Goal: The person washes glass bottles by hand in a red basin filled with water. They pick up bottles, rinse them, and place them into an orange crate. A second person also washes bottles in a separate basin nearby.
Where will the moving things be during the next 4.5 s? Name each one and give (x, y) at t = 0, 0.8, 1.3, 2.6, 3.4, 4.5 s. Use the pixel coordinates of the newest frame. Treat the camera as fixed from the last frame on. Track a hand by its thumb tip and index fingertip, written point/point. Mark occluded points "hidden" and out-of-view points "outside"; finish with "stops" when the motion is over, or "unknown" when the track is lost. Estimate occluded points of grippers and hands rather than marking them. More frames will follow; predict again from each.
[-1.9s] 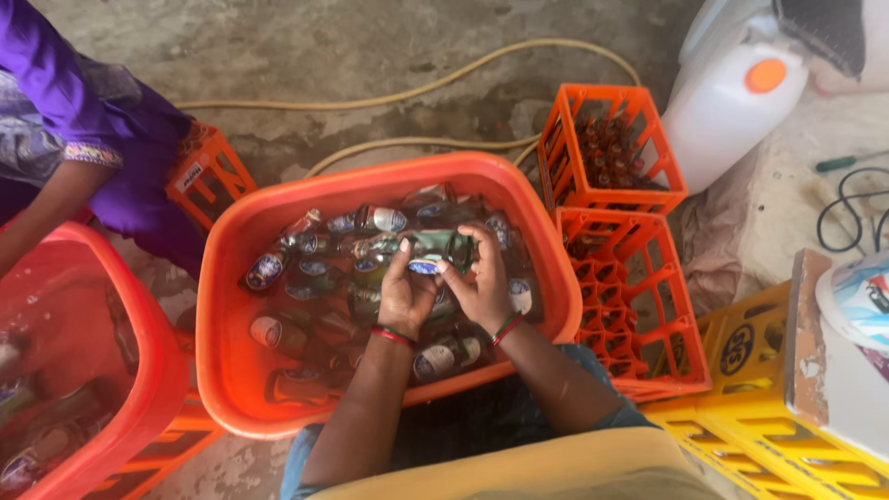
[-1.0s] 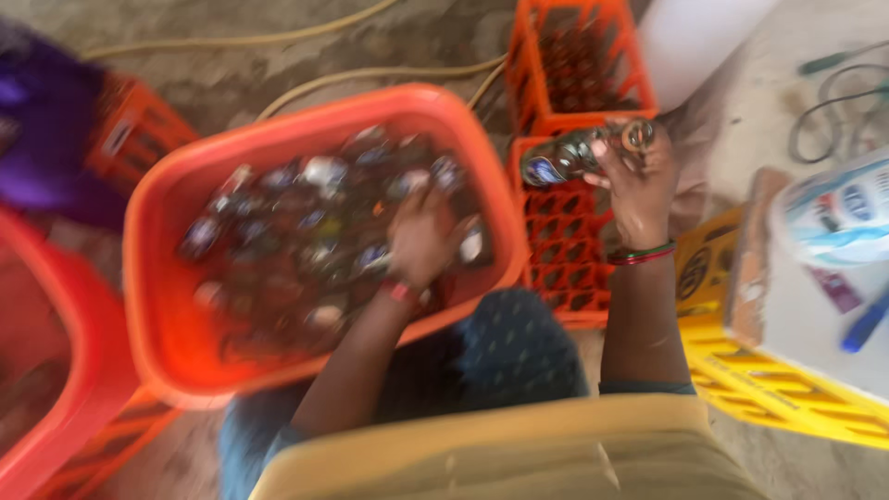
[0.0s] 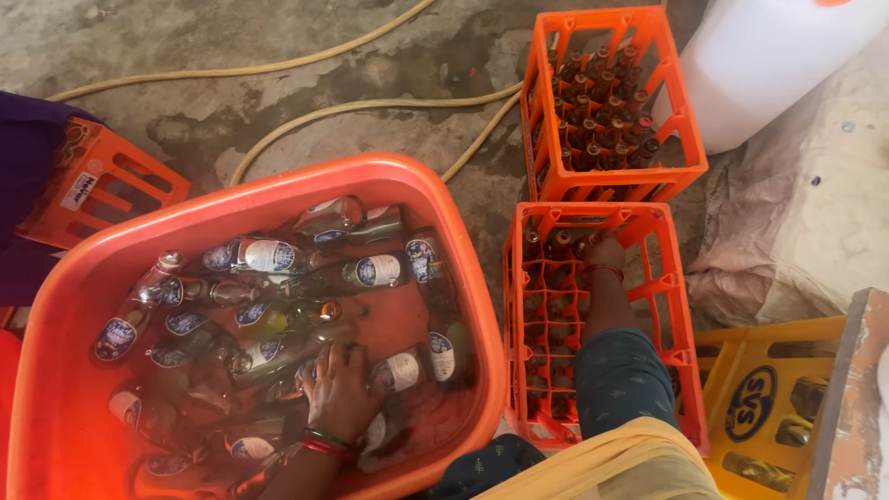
glass bottle with blue and white label: hidden hidden (322, 369) (340, 343) (321, 346) (364, 338)
left hand: (378, 382)/(362, 356) (339, 381)/(330, 340) (320, 392)/(313, 361) (299, 358)/(287, 341) (222, 353)/(204, 347) (335, 349)/(336, 326)
right hand: (583, 248)/(595, 243) (400, 308)/(402, 287) (348, 392)/(329, 355) (391, 351)/(378, 309) (397, 301)/(375, 309) (383, 314)/(406, 309)

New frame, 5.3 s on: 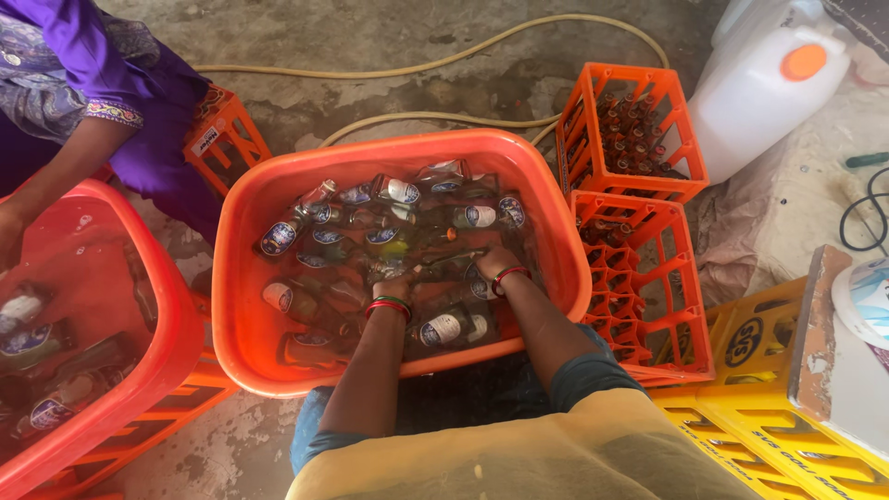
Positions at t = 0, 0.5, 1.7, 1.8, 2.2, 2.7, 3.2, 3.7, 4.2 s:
glass bottle with blue and white label: (444, 267) (446, 264) (474, 234) (454, 239) (455, 244) (450, 248) (440, 248) (442, 249) (449, 250)
left hand: (418, 267)/(414, 274) (422, 268)/(418, 269) (419, 222)/(415, 222) (405, 214)/(400, 220) (413, 223)/(419, 223) (411, 229)/(416, 228) (392, 226)/(393, 231) (389, 230)/(394, 233) (387, 218)/(400, 225)
right hand: (472, 256)/(483, 250) (472, 254)/(482, 252) (512, 220)/(494, 228) (500, 226)/(492, 228) (505, 227)/(495, 227) (506, 226)/(492, 236) (498, 224)/(491, 223) (500, 225)/(495, 226) (496, 230)/(486, 230)

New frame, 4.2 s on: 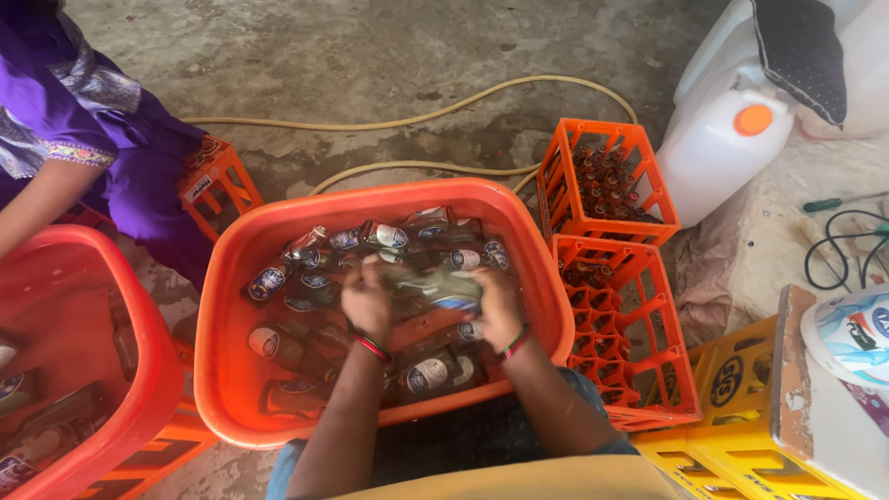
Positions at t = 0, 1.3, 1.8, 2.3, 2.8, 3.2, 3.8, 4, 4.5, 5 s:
glass bottle with blue and white label: (433, 287) (454, 264) (464, 263) (459, 262) (461, 241) (459, 238) (460, 236) (456, 238) (440, 248) (427, 262)
left hand: (372, 257)/(384, 263) (386, 248)/(400, 253) (396, 255)/(408, 250) (398, 248)/(382, 246) (386, 246)/(390, 248) (388, 254)/(398, 256) (386, 254)/(399, 259) (381, 248)/(393, 248) (394, 248)/(383, 228) (383, 247)/(383, 240)
right hand: (479, 266)/(469, 267) (512, 246)/(501, 247) (517, 253)/(502, 254) (514, 241)/(501, 244) (499, 235)/(504, 219) (495, 232)/(515, 203) (496, 230)/(513, 210) (508, 223)/(506, 218) (482, 244)/(461, 253) (464, 253)/(444, 263)

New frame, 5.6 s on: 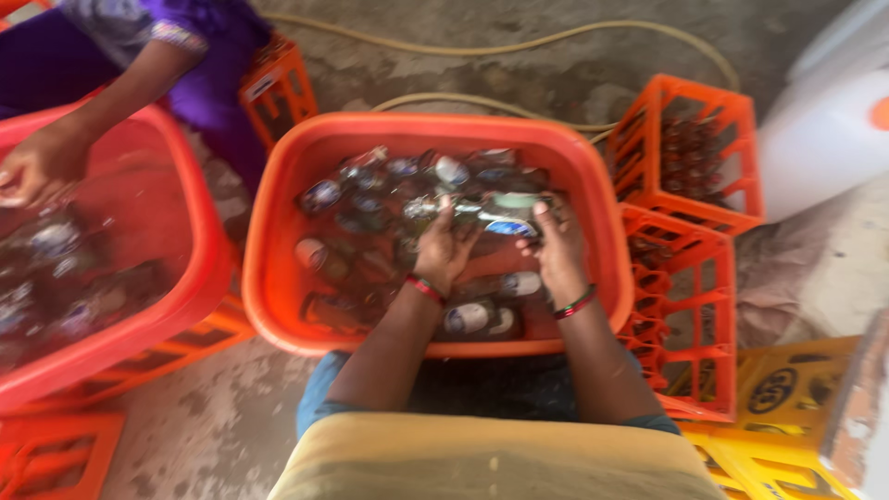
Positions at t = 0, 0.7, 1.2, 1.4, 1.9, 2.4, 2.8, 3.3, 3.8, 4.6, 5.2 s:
glass bottle with blue and white label: (493, 215) (503, 224) (505, 224) (505, 225) (503, 225) (504, 222) (524, 203) (522, 203) (519, 205) (487, 227) (492, 219)
left hand: (442, 205)/(453, 203) (446, 216)/(463, 222) (446, 216)/(464, 224) (446, 218)/(465, 226) (447, 217)/(465, 224) (443, 216)/(461, 225) (450, 201)/(475, 215) (453, 200)/(478, 212) (445, 194)/(478, 201) (442, 188)/(479, 190) (506, 206)/(482, 174)
right hand: (538, 204)/(537, 195) (534, 210)/(537, 201) (533, 209)/(537, 201) (532, 209)/(534, 203) (532, 210)/(535, 206) (535, 209)/(537, 204) (576, 185)/(566, 191) (568, 183)/(563, 180) (561, 198)/(565, 171) (488, 265)/(525, 207) (527, 234)/(541, 188)

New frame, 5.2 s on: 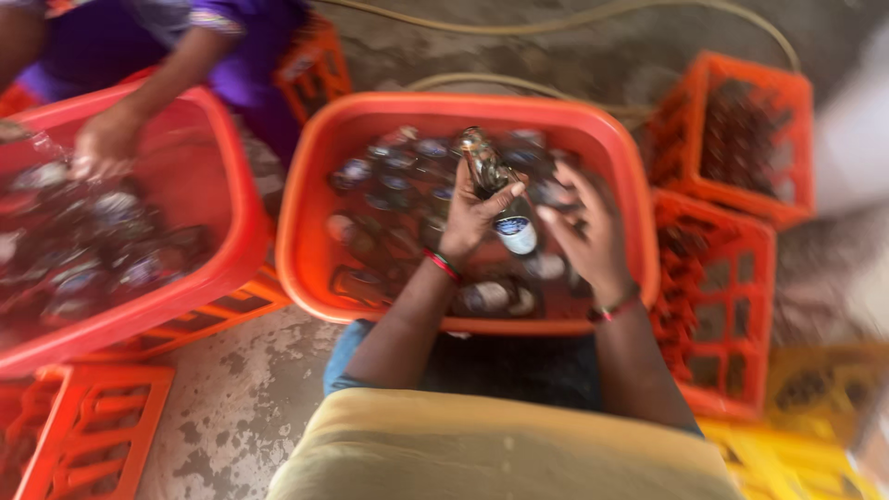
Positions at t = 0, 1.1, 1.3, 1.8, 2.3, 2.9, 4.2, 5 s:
glass bottle with blue and white label: (500, 194) (695, 229) (676, 236) (696, 215) (697, 241) stops
glass bottle with blue and white label: hidden hidden hidden hidden hidden (483, 224) (473, 195) (535, 199)
left hand: (515, 181)/(491, 148) (531, 232)/(529, 218) (529, 230)/(526, 217) (515, 238)/(503, 220) (457, 225)/(434, 213) (457, 204)/(434, 193) (478, 185)/(433, 142) (474, 188)/(472, 190)
right hand: (534, 210)/(551, 161) (682, 234)/(707, 227) (677, 235)/(695, 232) (692, 205)/(696, 203) (536, 197)/(541, 187) (521, 220)/(524, 208) (528, 183)/(528, 178) (571, 182)/(557, 188)

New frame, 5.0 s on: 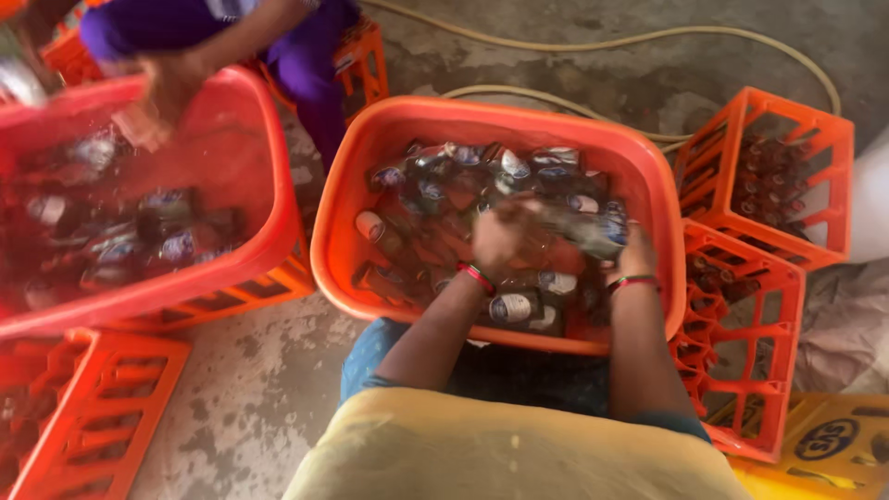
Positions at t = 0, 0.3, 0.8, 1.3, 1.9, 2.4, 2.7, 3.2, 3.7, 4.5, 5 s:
glass bottle with blue and white label: (576, 228) (545, 228) (546, 239) (552, 248) (520, 244) (535, 243) (550, 238) (544, 236) (570, 238) (567, 232) (562, 230)
left hand: (517, 210)/(514, 211) (493, 205)/(499, 216) (507, 235)/(502, 216) (508, 211)/(508, 214) (491, 219)/(493, 227) (490, 208)/(490, 206) (497, 214)/(502, 211) (501, 205)/(510, 209) (506, 208)/(507, 211) (507, 202)/(511, 204) (513, 206)/(511, 200)
right hand: (616, 216)/(600, 219) (598, 225)/(597, 225) (601, 226)/(596, 227) (617, 229)/(585, 232) (594, 234)/(584, 232) (601, 233)/(582, 236) (605, 230)/(587, 232) (617, 227)/(596, 227) (619, 223)/(599, 225) (612, 227)/(594, 230) (614, 218)/(600, 220)

